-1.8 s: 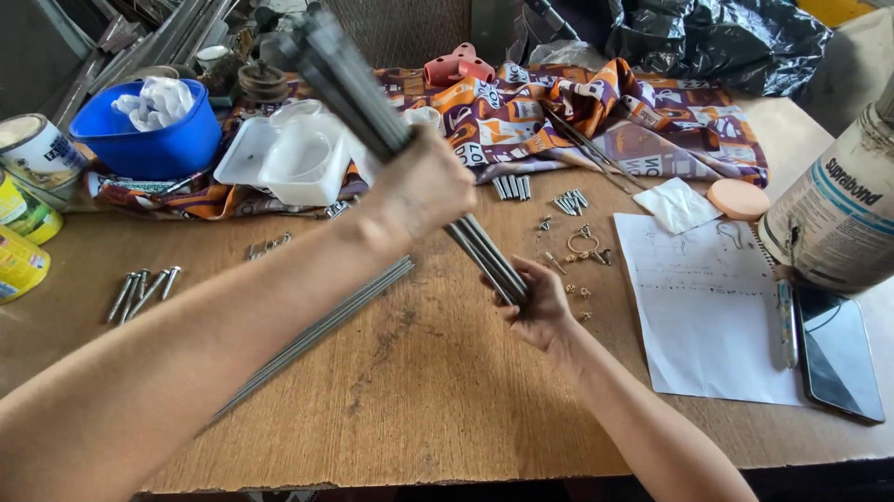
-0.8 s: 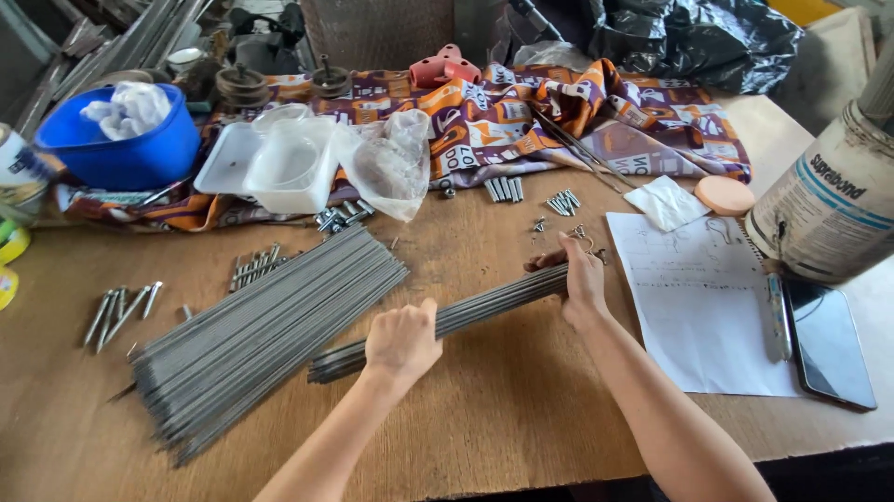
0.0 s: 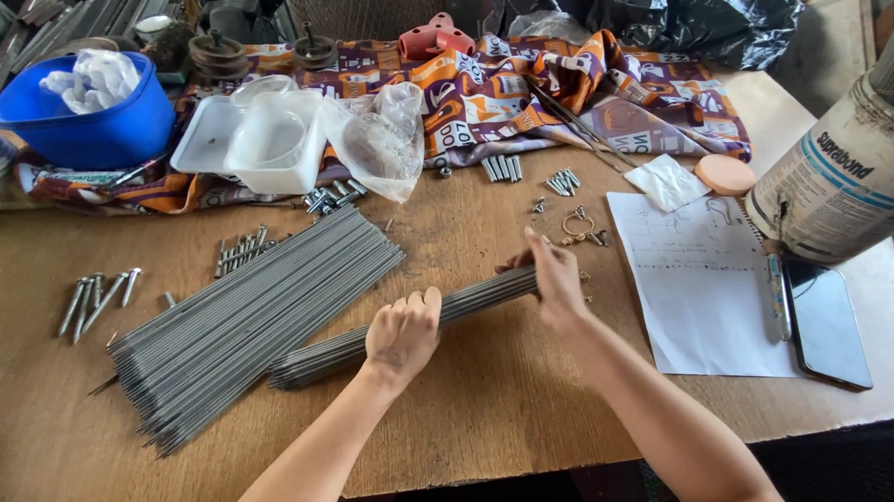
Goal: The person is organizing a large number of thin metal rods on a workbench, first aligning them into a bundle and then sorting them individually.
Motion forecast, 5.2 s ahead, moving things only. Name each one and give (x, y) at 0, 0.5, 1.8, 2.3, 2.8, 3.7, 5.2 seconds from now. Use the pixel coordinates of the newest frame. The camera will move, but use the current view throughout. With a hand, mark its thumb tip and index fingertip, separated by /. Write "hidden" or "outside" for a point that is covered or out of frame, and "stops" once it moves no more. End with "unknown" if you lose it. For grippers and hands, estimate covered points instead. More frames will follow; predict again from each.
bundle of grey metal rods: (412, 328) (412, 327) (399, 307) (407, 298) (416, 306) (407, 311) (462, 303)
rubber band: (577, 224) (571, 220) (498, 258) (518, 243) (532, 263) (521, 267) (549, 252)
left hand: (429, 321)/(426, 315) (426, 321)/(426, 317) (415, 306)/(406, 298) (408, 299)/(402, 290) (426, 306)/(417, 297) (425, 310)/(415, 306) (441, 324)/(441, 289)
right hand: (529, 226)/(521, 267) (567, 229)/(570, 226) (505, 268)/(496, 258) (534, 270)/(547, 271) (543, 235)/(526, 222) (536, 251)/(527, 204) (539, 228)/(512, 235)

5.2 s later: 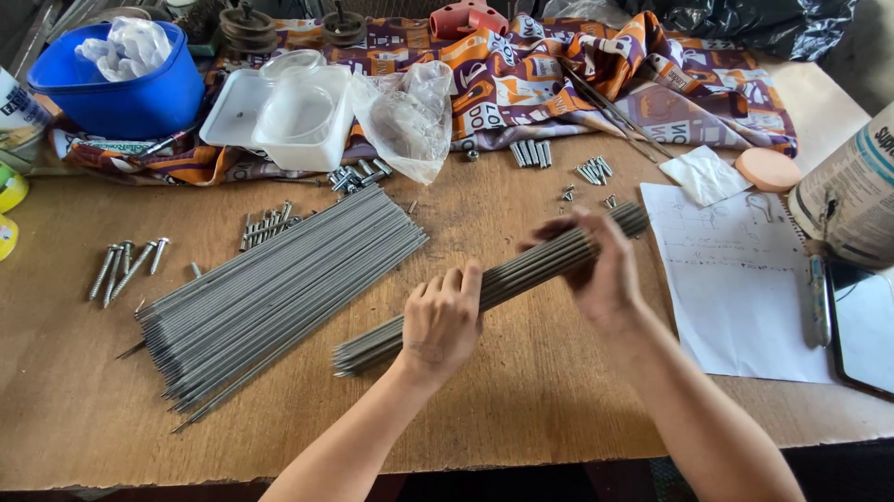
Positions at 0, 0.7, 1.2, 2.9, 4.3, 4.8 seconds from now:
bundle of grey metal rods: (492, 286) (556, 267) (568, 271) outside hidden hidden
rubber band: (587, 238) (627, 222) (642, 226) hidden hidden hidden
left hand: (468, 306)/(471, 271) (494, 329)/(479, 319) (501, 332)/(487, 325) (484, 291)/(476, 267) (473, 278)/(465, 257) (393, 253)/(390, 244)
right hand: (579, 213)/(549, 219) (589, 209)/(587, 227) (600, 209)/(603, 228) outside (798, 132)/outside (483, 272)/(484, 259)

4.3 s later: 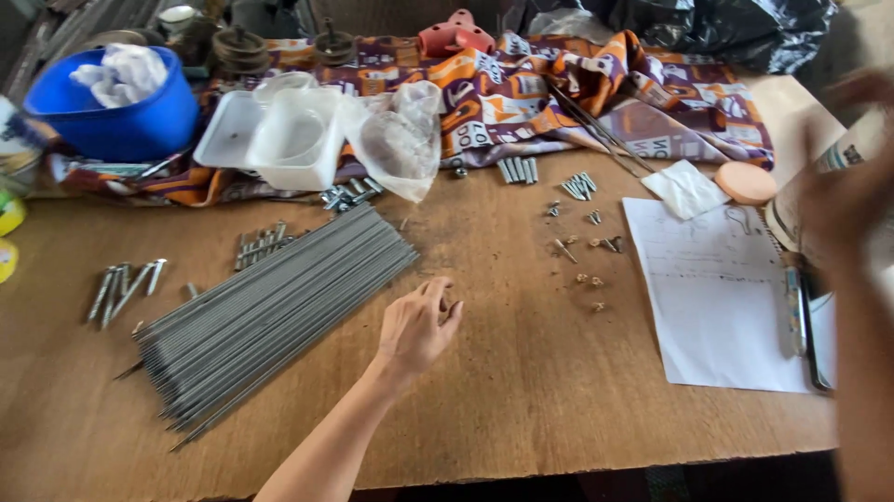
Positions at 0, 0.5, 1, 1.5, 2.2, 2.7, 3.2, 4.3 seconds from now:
thin grey metal rod: hidden hidden hidden hidden (429, 341) (474, 350) (479, 340) (479, 341)
left hand: (458, 310)/(450, 291) (385, 288)/(382, 280) (330, 317)/(334, 313) (319, 308)/(322, 295) (404, 291)/(400, 271) (404, 300)/(398, 289) (353, 314)/(354, 307) (475, 368)/(482, 357)
right hand: (716, 178)/(814, 102) (467, 304)/(467, 292) (479, 308)/(482, 299) (480, 308)/(481, 300) (443, 349)/(447, 344) (462, 341)/(478, 349) (469, 334)/(490, 343) (460, 350)/(442, 342)

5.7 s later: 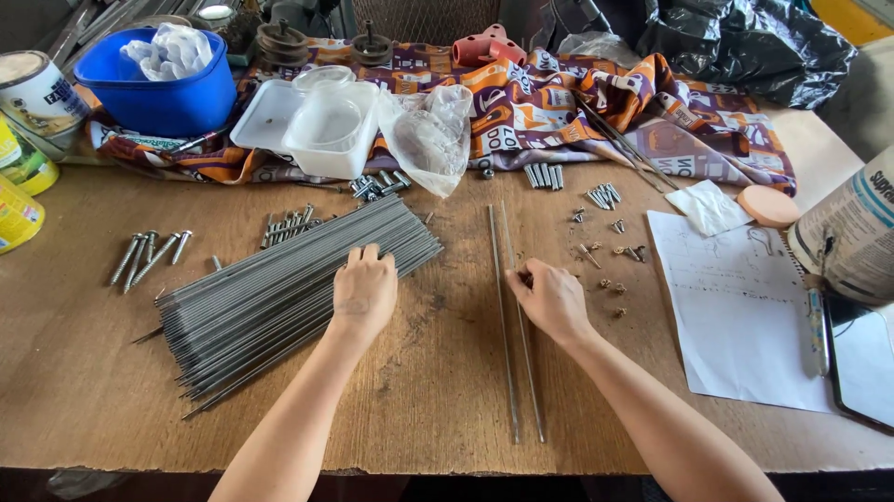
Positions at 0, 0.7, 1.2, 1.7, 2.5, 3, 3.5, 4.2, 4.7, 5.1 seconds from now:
thin grey metal rod: hidden hidden hidden (481, 308) (532, 313) (514, 322) stops
left hand: (392, 279)/(386, 268) (351, 278)/(359, 265) (412, 252)/(421, 243) (500, 327)/(507, 311) (354, 267)/(357, 241) (350, 266)/(357, 248) (346, 260)/(350, 254) (334, 241)/(311, 227) (324, 264)/(319, 261) (318, 262)/(325, 256)
right hand: (507, 279)/(519, 290) (506, 287)/(512, 295) (494, 302)/(490, 302) (493, 315)/(481, 307) (517, 275)/(534, 289) (508, 283)/(523, 294) stops

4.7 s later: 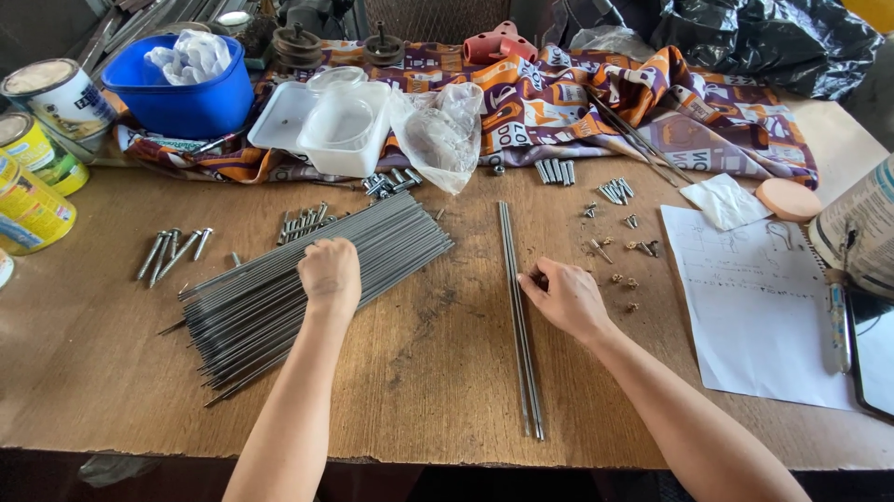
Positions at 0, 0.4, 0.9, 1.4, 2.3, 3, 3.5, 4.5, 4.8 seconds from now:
thin grey metal rod: hidden hidden (497, 263) (529, 278) (529, 316) stops
thin grey metal rod: hidden hidden hidden hidden hidden hidden (475, 277) (542, 312) (532, 317)
left hand: (338, 260)/(333, 257) (332, 257)/(339, 251) (464, 279)/(484, 260) (464, 275)/(462, 251) (347, 242)/(339, 228) (338, 233)/(343, 223) (474, 283)/(491, 267) (411, 261)/(404, 251) (427, 286)/(419, 281)
right hand: (519, 282)/(531, 289) (519, 283)/(530, 288) (496, 287)/(484, 284) (542, 258)/(527, 267) (521, 276)/(534, 288) (517, 277)/(528, 286) (494, 287)/(483, 286) (536, 266)/(542, 273) (524, 271)/(534, 274)

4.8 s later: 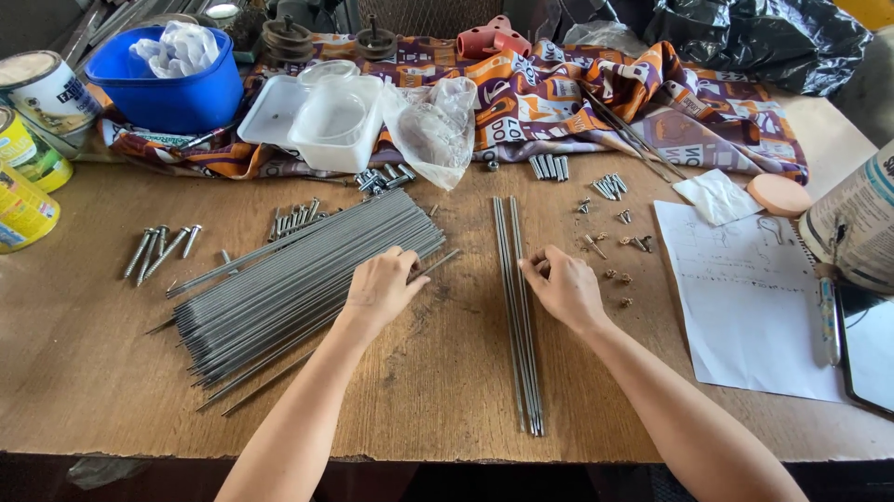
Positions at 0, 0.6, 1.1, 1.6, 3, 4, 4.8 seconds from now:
thin grey metal rod: (346, 328) (351, 323) (437, 320) (554, 299) (529, 312) stops
thin grey metal rod: hidden hidden hidden hidden hidden (480, 304) (539, 309)
left hand: (422, 282)/(414, 278) (425, 263)/(420, 245) (503, 304)/(505, 282) (426, 243)/(423, 233) (407, 275)/(401, 273) (485, 300)/(487, 283) (415, 284)/(404, 288)
right hand: (520, 266)/(529, 270) (499, 289)/(497, 288) (466, 328)/(463, 326) (549, 241)/(543, 266) (522, 267)/(522, 264) (503, 305)/(490, 311) (526, 272)/(544, 288)

